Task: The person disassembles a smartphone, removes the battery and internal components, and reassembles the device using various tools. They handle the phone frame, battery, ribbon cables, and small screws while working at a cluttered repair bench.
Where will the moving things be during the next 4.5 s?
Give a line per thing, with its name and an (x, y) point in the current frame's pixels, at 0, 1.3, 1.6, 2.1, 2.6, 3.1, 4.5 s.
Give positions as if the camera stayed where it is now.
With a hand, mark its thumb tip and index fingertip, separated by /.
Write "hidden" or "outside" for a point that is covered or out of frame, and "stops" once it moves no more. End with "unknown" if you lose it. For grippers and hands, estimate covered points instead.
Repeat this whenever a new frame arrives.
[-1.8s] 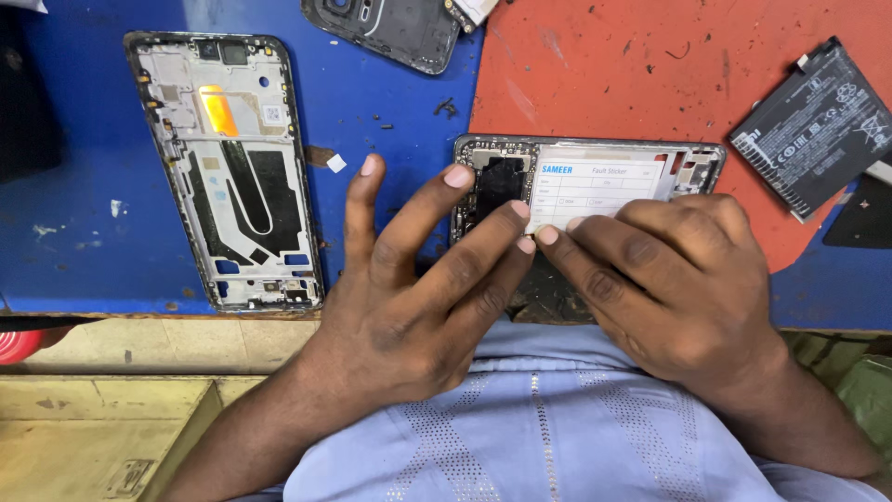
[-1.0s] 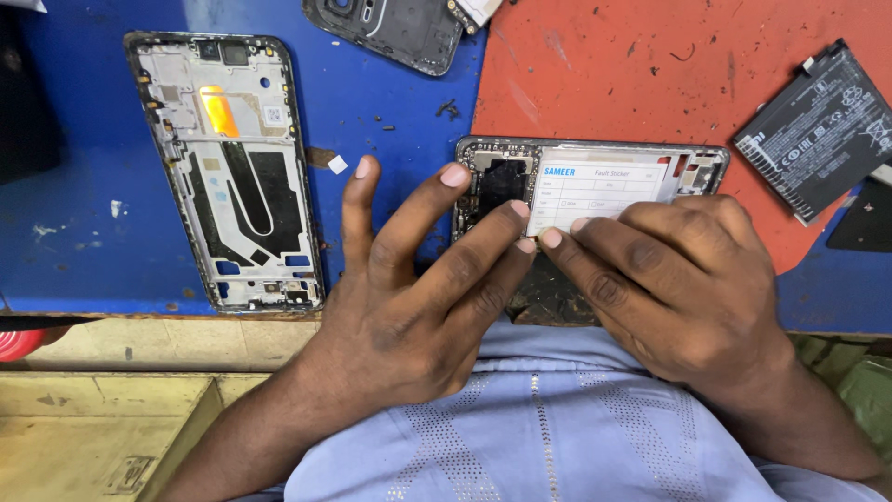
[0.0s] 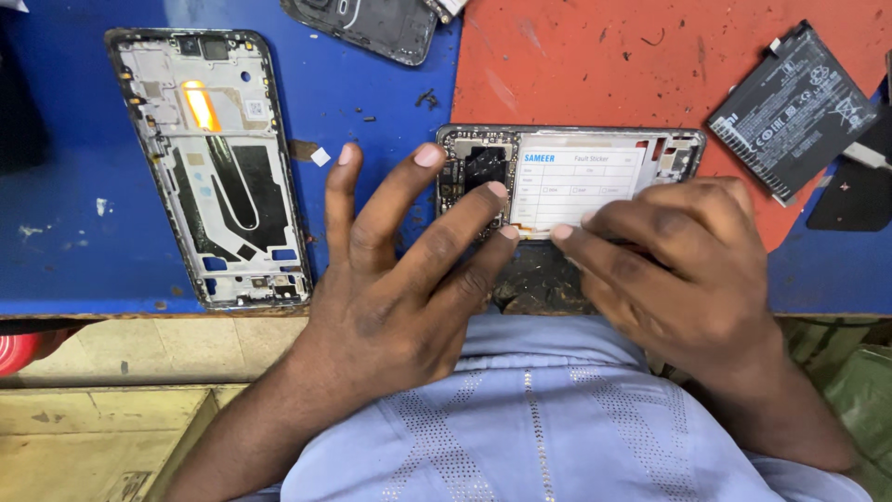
phone frame with white sticker: (569, 181) (565, 183) (567, 184) (568, 182) (568, 180) (566, 182) (550, 185)
left hand: (474, 267)/(504, 238) (489, 269)/(508, 244) (478, 267)/(521, 240) (483, 270)/(495, 245) (483, 265)/(495, 241) (481, 268)/(495, 241) (433, 291)/(472, 268)
right hand: (576, 252)/(565, 232) (577, 244)/(588, 233) (547, 260)/(564, 239) (540, 262)/(554, 236) (542, 263)/(544, 241) (550, 269)/(540, 242) outside

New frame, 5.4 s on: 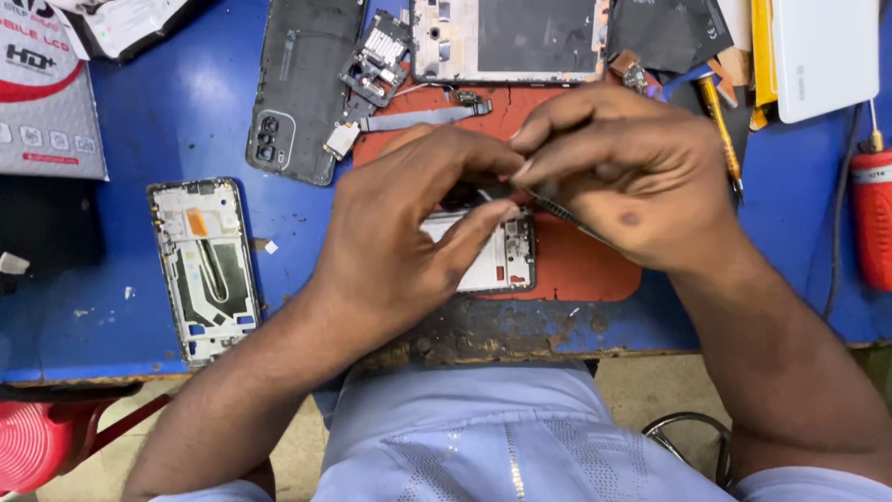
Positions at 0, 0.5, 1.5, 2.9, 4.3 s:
black flex cable with connector: (509, 188) (533, 178) (479, 166) hidden hidden
purple toothbrush: (705, 165) (705, 165) (705, 165) (627, 222) (619, 237)
left hand: (517, 211)/(509, 168) (513, 218)/(510, 178) (460, 182)/(470, 161) (441, 226)/(464, 206) (451, 220)/(466, 202)
right hand: (557, 176)/(536, 167) (553, 174)/(550, 136) (618, 108)/(619, 100) (590, 224)/(581, 210) (613, 259)/(590, 227)

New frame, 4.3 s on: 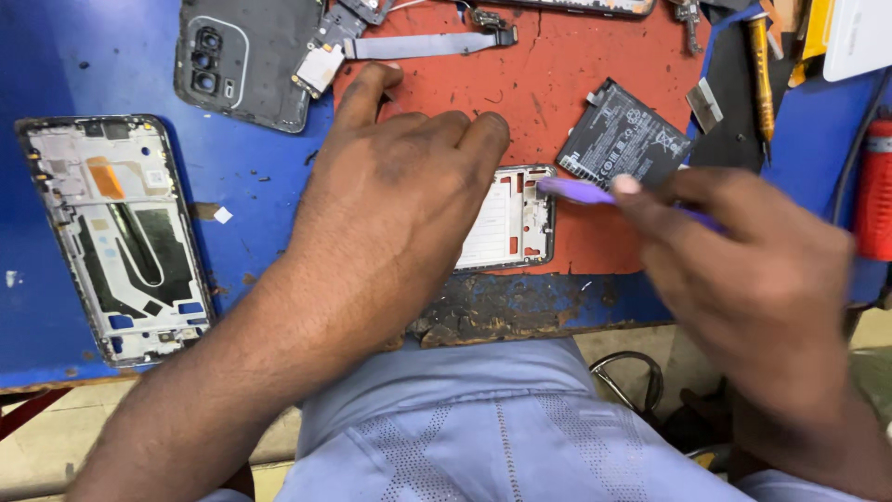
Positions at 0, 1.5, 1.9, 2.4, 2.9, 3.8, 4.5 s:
phone frame with white sticker: (463, 223) (461, 224) (466, 225) (466, 255) (532, 341) (524, 346) (465, 251)
black flex cable with connector: hidden hidden hidden hidden (427, 131) (433, 153) (508, 146)
purple toothbrush: (662, 206) (760, 137) (766, 145) stops
left hand: (449, 186)/(470, 163) (440, 183)/(468, 164) (453, 192)/(462, 169) (484, 139)/(476, 124) (475, 113)/(469, 106) (504, 123)/(493, 112) (504, 161)/(504, 123)
right hand: (637, 229)/(617, 193) (760, 179)/(773, 162) (507, 283)/(513, 246) (537, 273)/(555, 259) (622, 300)/(641, 264) (609, 315)/(631, 275) (538, 270)/(555, 257)

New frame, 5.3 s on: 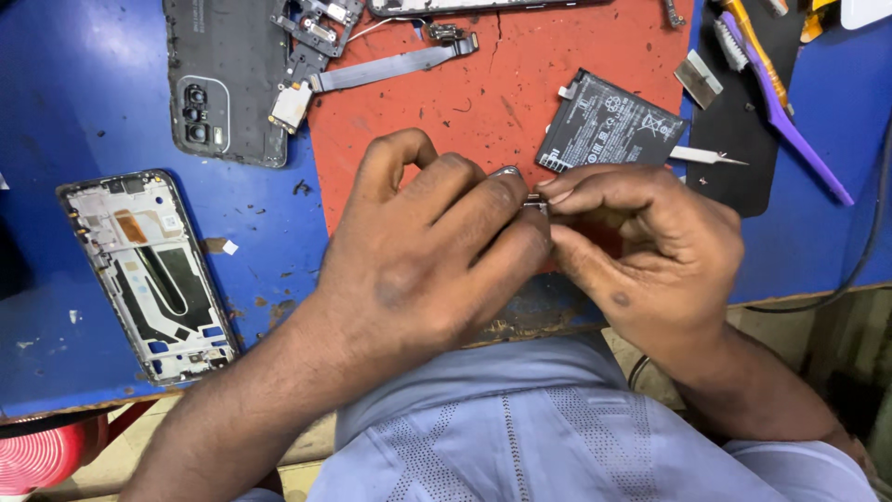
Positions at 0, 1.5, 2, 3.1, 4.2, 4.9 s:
left hand: (539, 246)/(533, 212) (474, 236)/(495, 210) (473, 241)/(493, 212) (484, 234)/(506, 197) (473, 232)/(505, 194) (468, 249)/(495, 196)
right hand: (551, 227)/(571, 196) (578, 204)/(591, 187) (565, 207)/(581, 190) (556, 207)/(564, 189) (546, 215)/(547, 196) (549, 213)/(539, 192)

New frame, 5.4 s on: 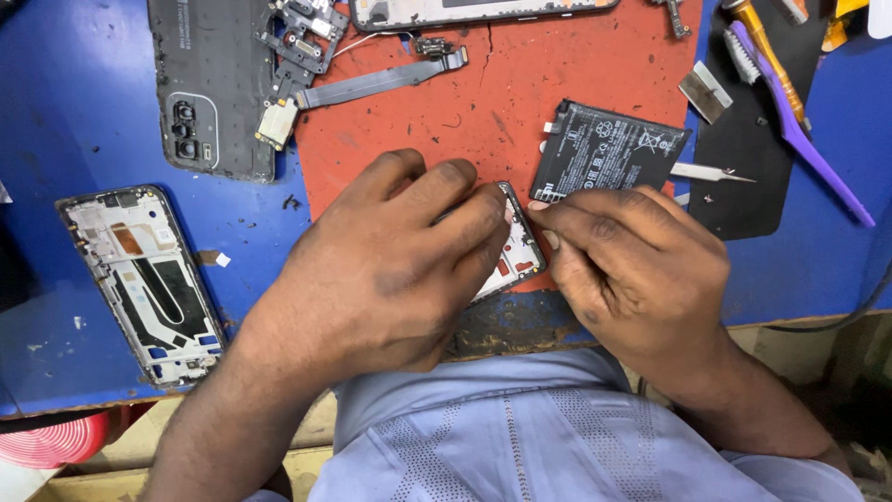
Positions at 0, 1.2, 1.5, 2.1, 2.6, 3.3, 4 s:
phone frame with white sticker: (453, 269) (454, 278) (449, 268) (448, 261) (447, 300) (452, 394) (451, 438)
black flex cable with connector: hidden (477, 250) (475, 260) (518, 243) (500, 287) (437, 422) (429, 475)
left hand: (473, 286)/(497, 219) (456, 278)/(449, 211) (477, 327)/(449, 220) (459, 296)/(474, 209) (465, 345)/(475, 254) (429, 388)/(437, 367) (425, 446)/(430, 429)
right hand: (563, 225)/(548, 206) (539, 241)/(509, 213) (533, 241)/(501, 210) (560, 229)/(561, 170) (540, 261)/(569, 175) (493, 392)/(505, 309) outside/(481, 397)

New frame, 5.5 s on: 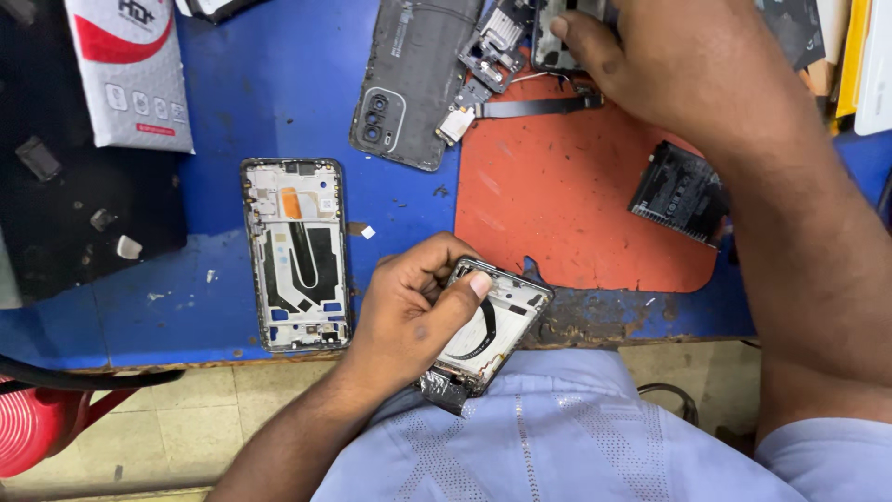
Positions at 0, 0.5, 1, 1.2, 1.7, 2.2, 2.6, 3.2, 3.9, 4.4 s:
phone frame with white sticker: (486, 325) (482, 324) (486, 336) (500, 365) (513, 394) (512, 383) (513, 365) (509, 344) (506, 340) (507, 334)
black flex cable with connector: (489, 323) (485, 325) (485, 341) (500, 379) (514, 413) (522, 396) (521, 379) (521, 349) (519, 341) (518, 340)
phone frame with dark grey panel: (592, 31) (613, 55) (635, 81) stops
small SIM tray: hidden hidden hidden (615, 224) (531, 379) (523, 354) (527, 324) (523, 282) (520, 281) hidden
left hand: (483, 281)/(482, 286) (480, 284)/(478, 290) (478, 301)/(481, 297) (492, 347)/(500, 332) (517, 390)/(514, 374) (523, 369)/(520, 348) (518, 348)/(518, 330) (514, 314)/(515, 300) (513, 305)/(514, 301) (509, 305)/(512, 291)

